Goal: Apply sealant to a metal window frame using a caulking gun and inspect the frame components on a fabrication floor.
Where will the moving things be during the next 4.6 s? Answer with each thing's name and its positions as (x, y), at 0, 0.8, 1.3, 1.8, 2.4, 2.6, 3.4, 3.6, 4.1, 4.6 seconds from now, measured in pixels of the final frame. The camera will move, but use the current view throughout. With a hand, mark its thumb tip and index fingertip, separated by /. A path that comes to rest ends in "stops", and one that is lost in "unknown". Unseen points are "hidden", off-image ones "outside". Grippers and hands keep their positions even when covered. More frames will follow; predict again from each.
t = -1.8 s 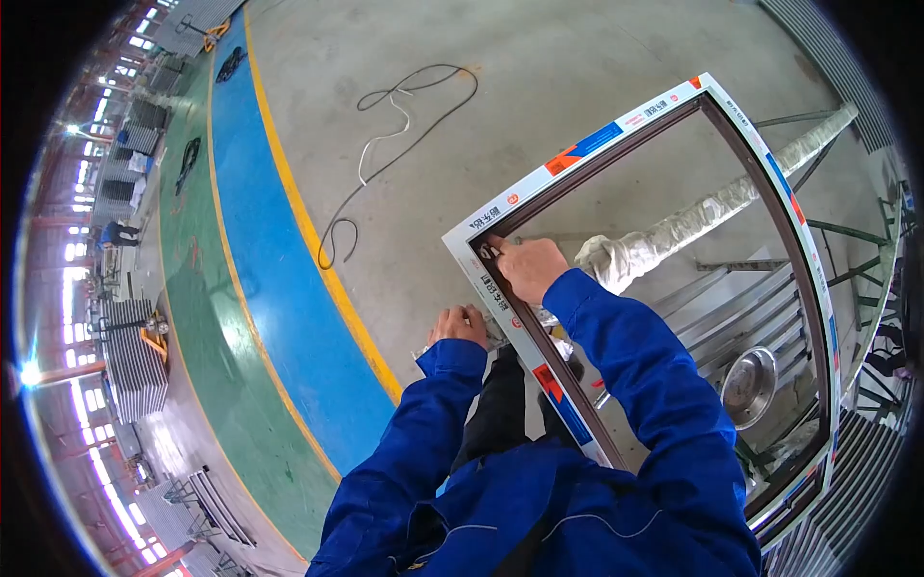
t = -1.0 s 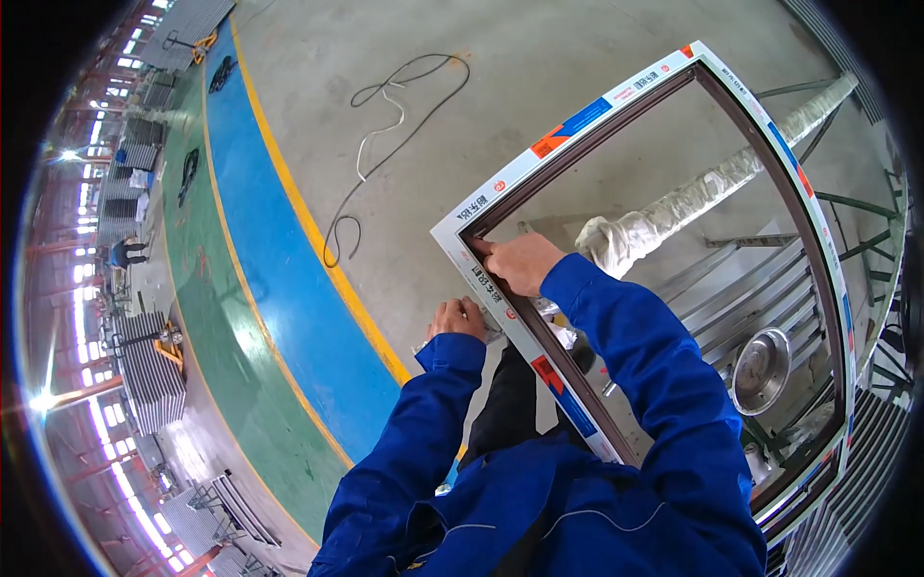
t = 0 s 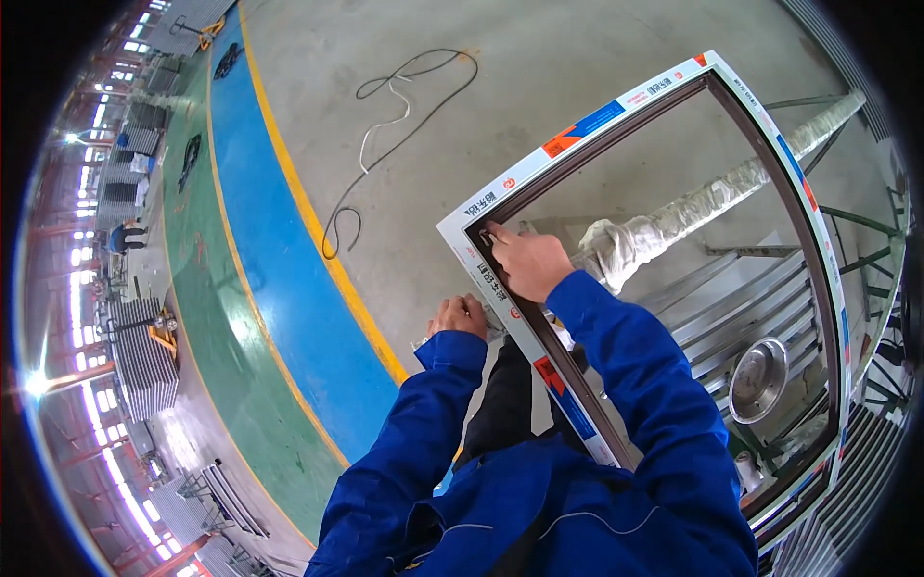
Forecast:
right hand: (509, 263)/(507, 258) (502, 262)/(501, 255) (519, 259)/(516, 250) (510, 265)/(506, 259) (510, 277)/(507, 274) (495, 266)/(497, 266) (491, 221)/(493, 232) (479, 219)/(479, 231) (476, 220)/(476, 233) (490, 229)/(505, 238)

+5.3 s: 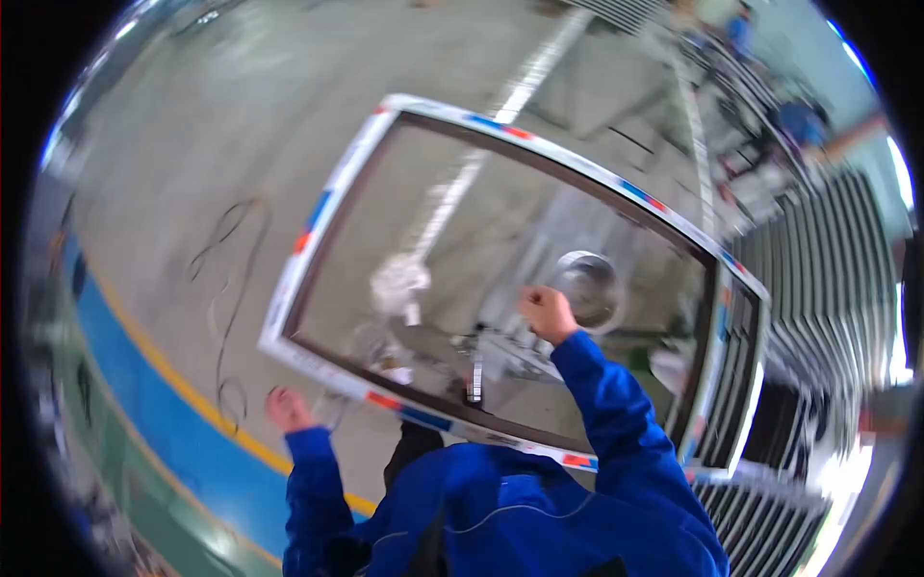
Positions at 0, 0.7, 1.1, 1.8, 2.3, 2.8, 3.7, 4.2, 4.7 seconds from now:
left hand: (300, 388)/(294, 384) (373, 345)/(365, 343) (375, 348)/(368, 348) (377, 360)/(369, 359) (376, 362)/(369, 363) (375, 361)/(368, 364) stops
right hand: (527, 305)/(531, 306) (576, 299)/(583, 299) (441, 191)/(445, 181) (399, 150)/(407, 141) (401, 153)/(407, 146) (409, 150)/(412, 144) (395, 153)/(403, 146) (404, 153)/(411, 146) (404, 183)/(410, 174)

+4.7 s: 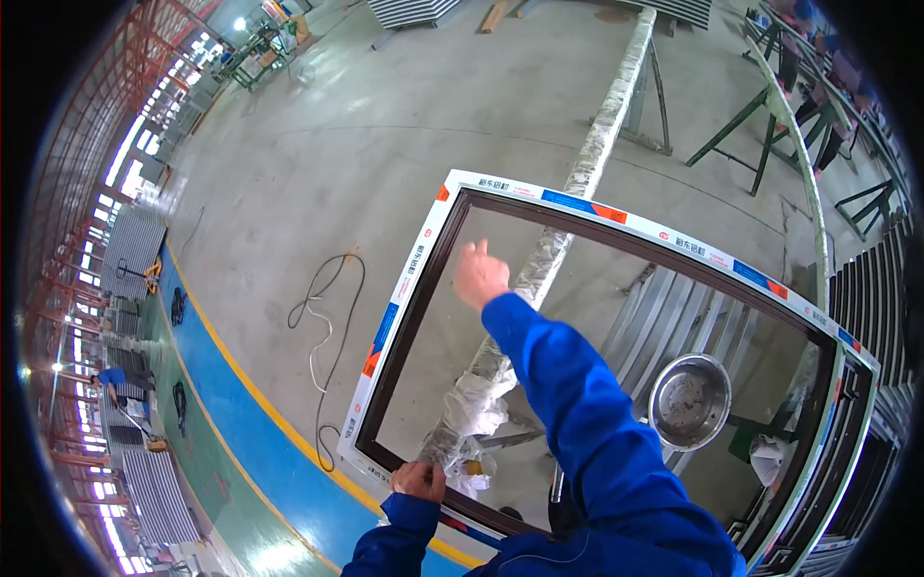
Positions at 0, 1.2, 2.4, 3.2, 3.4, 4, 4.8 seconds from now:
left hand: (438, 467)/(432, 473) (439, 460)/(433, 468) (439, 470)/(433, 476) (438, 469)/(431, 475) (439, 467)/(432, 474) (431, 445)/(423, 449) (445, 446)/(439, 436)
right hand: (469, 272)/(476, 258) (460, 254)/(467, 251) (429, 188)/(434, 192) (436, 212)/(442, 214) (437, 218)/(444, 217) (551, 387)/(550, 365) outside

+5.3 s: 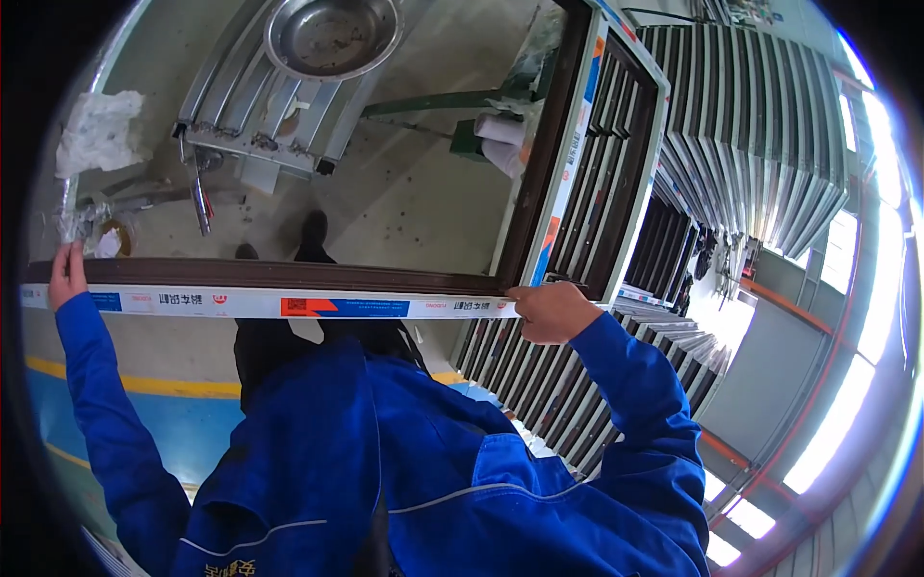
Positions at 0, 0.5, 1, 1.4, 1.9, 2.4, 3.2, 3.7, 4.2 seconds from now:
right hand: (537, 323)/(525, 307) (542, 314)/(540, 306) (540, 315)/(537, 309) (539, 319)/(526, 307) (544, 316)/(528, 302) (523, 322)/(525, 317) (532, 322)/(523, 312) (526, 306)/(515, 294) (515, 314)/(528, 309)

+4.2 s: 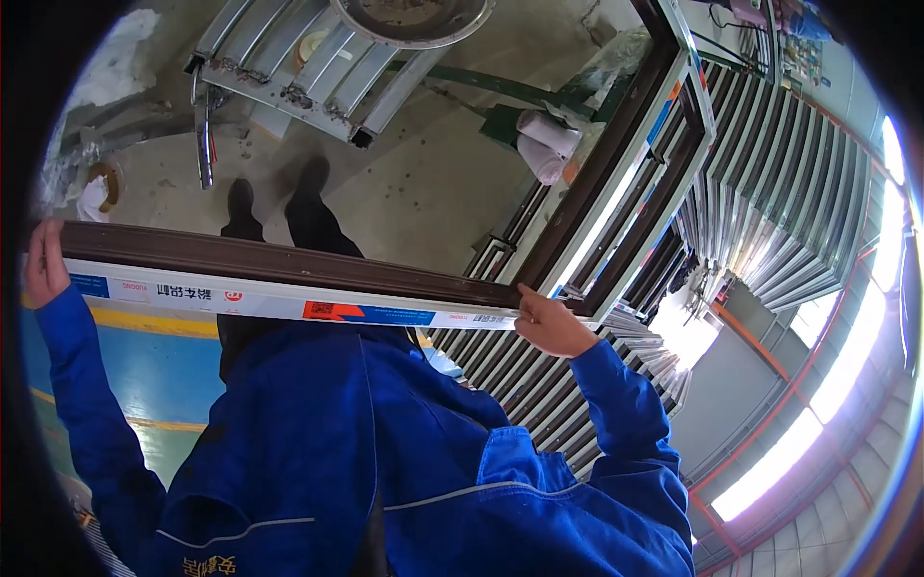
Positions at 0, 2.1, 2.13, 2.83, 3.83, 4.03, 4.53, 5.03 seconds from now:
left hand: (49, 232)/(52, 219) (47, 243)/(53, 229) (47, 241)/(52, 227) (45, 243)/(51, 230) (84, 211)/(84, 228) (80, 196)/(79, 212) (87, 172)/(86, 177) (63, 210)/(60, 218)
right hand: (520, 325)/(532, 321) (529, 332)/(525, 316) (529, 333)/(525, 316) (522, 326)/(522, 315) (375, 6)/(384, 4) (380, 5)/(392, 6) (549, 53)/(557, 56) (587, 24)/(605, 27)

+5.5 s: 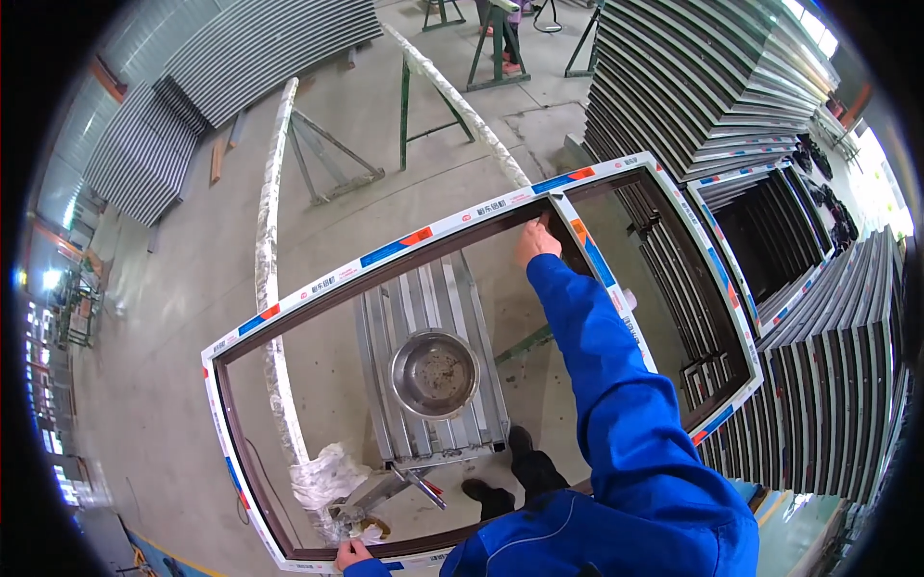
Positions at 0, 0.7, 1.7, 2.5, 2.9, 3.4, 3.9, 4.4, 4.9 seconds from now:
right hand: (527, 241)/(537, 220) (519, 234)/(526, 226) (521, 227)/(529, 219) (518, 233)/(523, 221) (525, 238)/(532, 227) (527, 245)/(532, 232) (512, 238)/(518, 229) (434, 390)/(440, 380) (511, 382)/(520, 368)

